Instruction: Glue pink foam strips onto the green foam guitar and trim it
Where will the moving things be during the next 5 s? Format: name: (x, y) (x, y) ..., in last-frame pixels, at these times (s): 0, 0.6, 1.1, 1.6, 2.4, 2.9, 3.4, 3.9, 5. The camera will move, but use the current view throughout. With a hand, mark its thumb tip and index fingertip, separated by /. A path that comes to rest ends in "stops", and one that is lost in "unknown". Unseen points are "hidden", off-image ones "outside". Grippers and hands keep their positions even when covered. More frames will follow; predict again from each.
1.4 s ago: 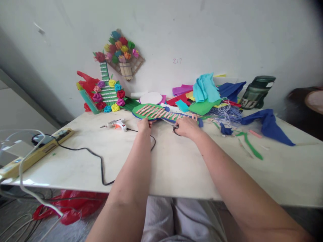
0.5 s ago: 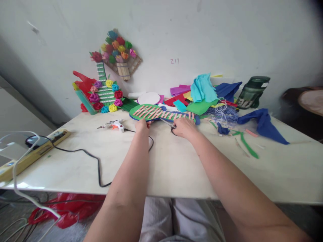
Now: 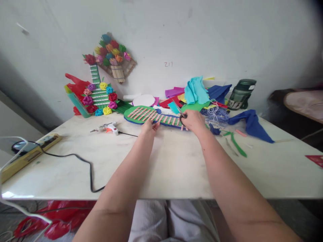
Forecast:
green foam guitar with pink strips and blue backing: (155, 118) (156, 118) (154, 118) (157, 119) (158, 117) (159, 115) (159, 114) (160, 113) (161, 119)
black-handled scissors: (181, 115) (181, 117) (176, 119) (175, 121) (176, 119) (176, 119) (179, 118) (182, 118) (175, 119)
left hand: (152, 120)/(152, 119) (157, 120)/(157, 119) (156, 119)/(154, 118) (156, 123)/(157, 117) (158, 122)/(159, 118) (160, 121)/(161, 117) (160, 120)/(150, 113) (161, 118)/(158, 113) (163, 124)/(163, 120)
right hand: (182, 118)/(182, 116) (181, 121)/(183, 120) (174, 124)/(176, 123) (172, 125)/(173, 124) (173, 124)/(175, 123) (173, 123)/(175, 122) unknown

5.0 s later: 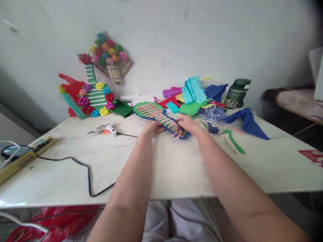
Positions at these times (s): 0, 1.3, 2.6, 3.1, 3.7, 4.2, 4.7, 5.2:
green foam guitar with pink strips and blue backing: (160, 119) (161, 117) (159, 115) (157, 115) (157, 116) (151, 111) (154, 111) (150, 108)
black-handled scissors: (175, 119) (181, 116) (183, 113) (178, 115) (173, 118) (178, 123) (183, 126) (180, 125)
left hand: (162, 124)/(162, 120) (164, 124)/(164, 119) (160, 123)/(151, 114) (159, 122)/(151, 113) (155, 117)/(149, 115) (149, 114)/(143, 113) (155, 114)/(148, 113) (153, 112)/(144, 110)
right hand: (169, 124)/(173, 125) (179, 118)/(181, 117) (180, 114)/(182, 114) unknown

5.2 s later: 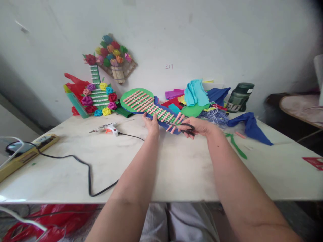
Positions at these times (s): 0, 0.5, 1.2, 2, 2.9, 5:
green foam guitar with pink strips and blue backing: (152, 110) (153, 109) (155, 106) (153, 106) (146, 105) hidden
black-handled scissors: (182, 127) (178, 126) (181, 122) (181, 121) (182, 121) (162, 122)
left hand: (155, 113)/(146, 111) (155, 113)/(146, 111) (159, 116)/(148, 109) (157, 115)/(146, 114) (153, 112)/(154, 109) unknown
right hand: (176, 128)/(181, 132) (172, 124)/(174, 133) (176, 120)/(177, 128) (180, 117)/(179, 121) (184, 109)/(177, 125) (165, 129)/(162, 123)

